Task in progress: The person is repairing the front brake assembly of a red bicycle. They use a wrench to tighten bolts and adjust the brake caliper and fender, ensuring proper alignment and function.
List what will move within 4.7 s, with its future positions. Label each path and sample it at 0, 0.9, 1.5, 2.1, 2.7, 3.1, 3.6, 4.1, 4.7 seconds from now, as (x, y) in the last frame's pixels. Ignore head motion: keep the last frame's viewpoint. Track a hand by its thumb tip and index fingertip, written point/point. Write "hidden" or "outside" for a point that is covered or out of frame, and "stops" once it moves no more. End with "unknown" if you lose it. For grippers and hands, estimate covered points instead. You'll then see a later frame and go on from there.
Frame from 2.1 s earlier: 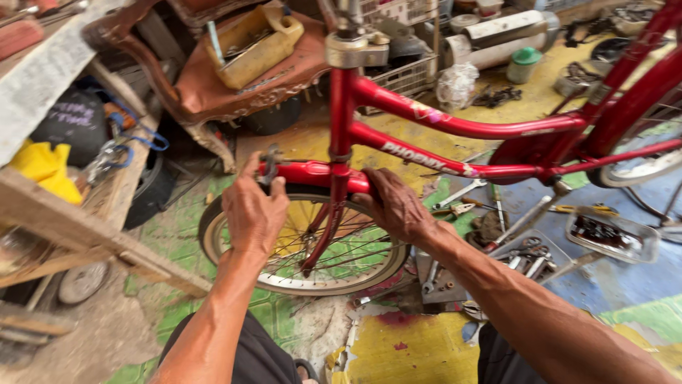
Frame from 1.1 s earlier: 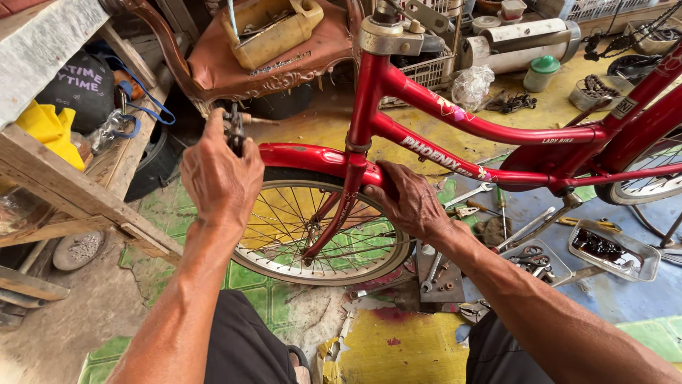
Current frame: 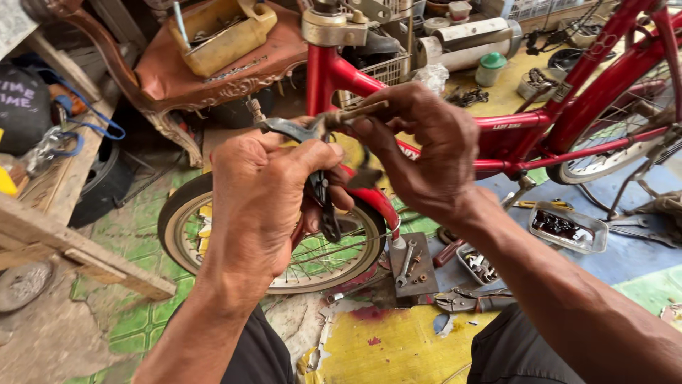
metal brake caliper: (323, 149) (550, 155) (550, 186) (524, 218) (532, 244) (524, 254) (505, 257) (495, 267) (479, 260)
left hand: (333, 148)/(339, 155) (516, 125)/(521, 128) (545, 207)/(546, 180) (531, 236)/(526, 205) (518, 274)/(516, 222) (517, 227)/(521, 231) (491, 223)/(486, 252) (491, 226)/(493, 269) (471, 223)/(479, 262)
right hand: (360, 118)/(367, 106) (614, 127)/(587, 142) (586, 183)/(570, 175) (574, 236)/(560, 228) (560, 246)/(555, 242) (552, 259)/(543, 257) (529, 263)/(518, 257) (520, 273)/(510, 266) (579, 267)/(566, 262)

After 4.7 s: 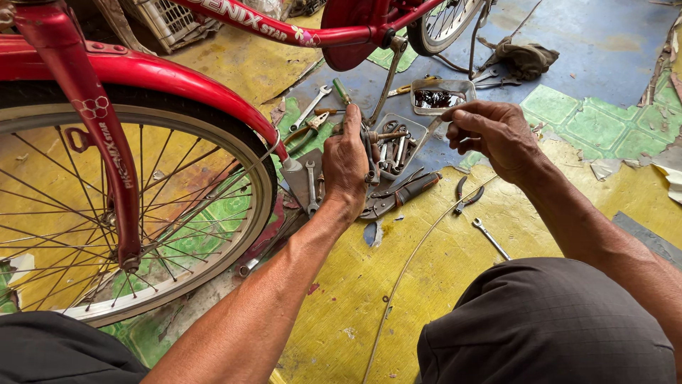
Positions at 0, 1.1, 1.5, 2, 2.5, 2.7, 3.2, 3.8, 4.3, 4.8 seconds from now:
metal brake caliper: (371, 147) (358, 153) (357, 159) (351, 163) stops
left hand: (348, 108)/(372, 149) (336, 112)/(361, 154) (336, 119)/(360, 150) (329, 121)/(360, 159) (342, 126)/(370, 163) (338, 123)/(365, 161) (319, 117)/(361, 164) (320, 114)/(361, 166) (326, 116)/(364, 170) (330, 120)/(364, 173)
right hand: (459, 114)/(447, 117) (432, 142)/(427, 139) (411, 142)/(406, 141) (391, 148)/(401, 124) (395, 144)/(408, 126) (390, 142)/(405, 133) (388, 131)/(402, 135) (392, 137)/(407, 138) (389, 138)/(415, 128) (401, 132)/(408, 132)

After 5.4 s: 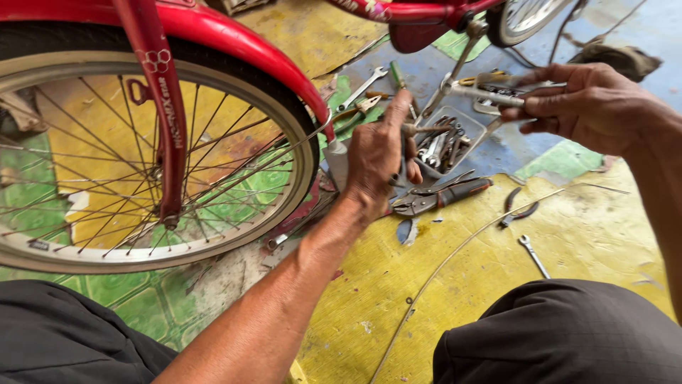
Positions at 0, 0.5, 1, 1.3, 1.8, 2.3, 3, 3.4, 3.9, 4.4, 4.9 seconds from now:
metal brake caliper: (405, 144) (397, 116) (401, 128) (410, 137) (409, 150) (409, 146) (427, 151) (428, 149) (422, 176) (398, 184) (376, 200)
silver combination wrench: (492, 97) (504, 95) (500, 96) (489, 104) (479, 128) (479, 132) (487, 133) (487, 138) (473, 173) (442, 172) (440, 186)
left hand: (402, 91)/(415, 136) (400, 64)/(403, 107) (425, 67)/(412, 121) (440, 90)/(443, 140) (451, 103)/(440, 134) (435, 76)/(431, 133) (462, 106)/(454, 138) (461, 113)/(456, 135) (452, 148)/(449, 161) (417, 151)/(407, 174) (411, 172)/(399, 189)
right hand: (534, 101)/(521, 87) (560, 94)/(543, 81) (545, 86)/(534, 76) (529, 95)/(516, 82) (492, 143)/(511, 142) (484, 150)/(522, 148) (484, 149)/(501, 135) (477, 150)/(495, 133) (465, 176)/(474, 170) (453, 175)/(462, 174) (460, 180)/(447, 176)

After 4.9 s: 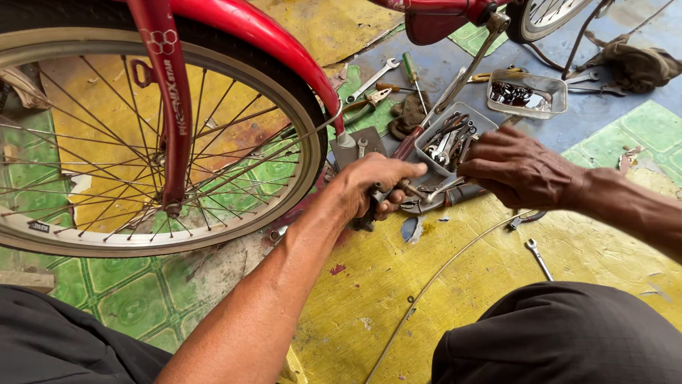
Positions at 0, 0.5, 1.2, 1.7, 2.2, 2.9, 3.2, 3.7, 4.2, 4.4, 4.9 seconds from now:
metal brake caliper: (384, 196) (380, 174) (285, 69) outside outside outside outside outside outside outside outside
red front fender: (197, 9) (197, 9) (197, 9) (197, 9) (197, 9) (197, 9) (197, 9) (197, 9) (197, 9) outside outside
left hand: (421, 169)/(408, 186) (415, 128)/(402, 165) outside/(335, 48) unknown
right hand: (473, 180)/(459, 175) (475, 135)/(458, 135) (410, 51)/(398, 43) outside outside outside outside outside outside outside outside

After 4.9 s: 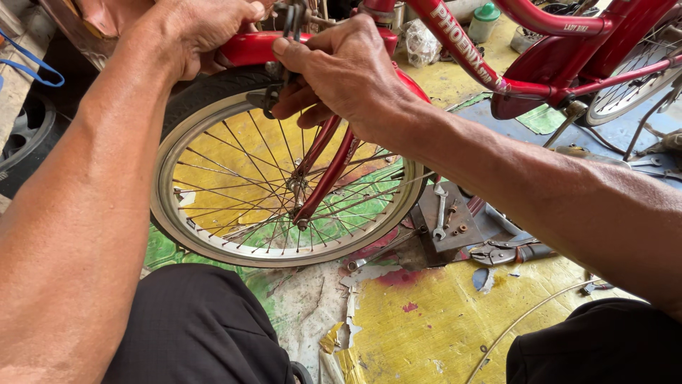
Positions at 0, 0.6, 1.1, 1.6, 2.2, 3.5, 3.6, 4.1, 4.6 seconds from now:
metal brake caliper: (288, 51) (302, 47) (307, 50) (309, 56) (317, 57) (306, 85) (305, 86) (303, 81) (305, 79)
red front fender: (266, 49) (271, 49) (274, 49) (282, 55) (282, 55) (365, 93) stops
left hand: (256, 6)/(257, 34) (271, 10)/(269, 28) (289, 5)/(276, 38) (307, 35)/(300, 32) (341, 43)/(330, 47) (327, 93)/(320, 47) (325, 95)/(320, 42) (324, 92)/(320, 33) (327, 90)/(326, 33)
right hand: (281, 42)/(281, 66) (295, 34)/(292, 65) (305, 37)/(302, 66) (312, 37)/(308, 69) (327, 48)/(317, 75) (376, 69)/(366, 54) (375, 67)/(367, 55) (370, 67)/(369, 62) (372, 79)/(373, 64)

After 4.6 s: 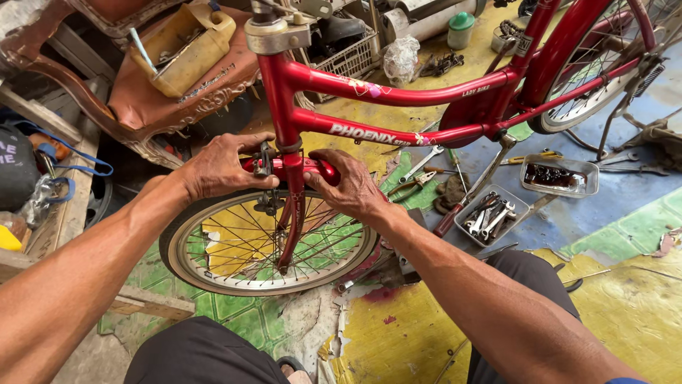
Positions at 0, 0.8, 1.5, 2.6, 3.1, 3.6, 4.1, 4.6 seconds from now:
red front fender: (314, 169) (315, 169) (313, 169) (319, 168) (322, 169) (298, 165) stops
left hand: (274, 187)/(275, 137) (277, 185)/(280, 135) (277, 185)/(281, 132) (280, 182)/(282, 142) (286, 205)/(280, 127) (245, 206)/(224, 173) (256, 199)/(226, 170) (258, 190)/(233, 164)
right hand: (305, 174)/(312, 152) (317, 185)/(317, 154) (325, 184)/(316, 152) (322, 184)/(320, 154) (324, 189)/(336, 153) (352, 200)/(376, 165) (373, 209)/(387, 192) (367, 198)/(377, 190)

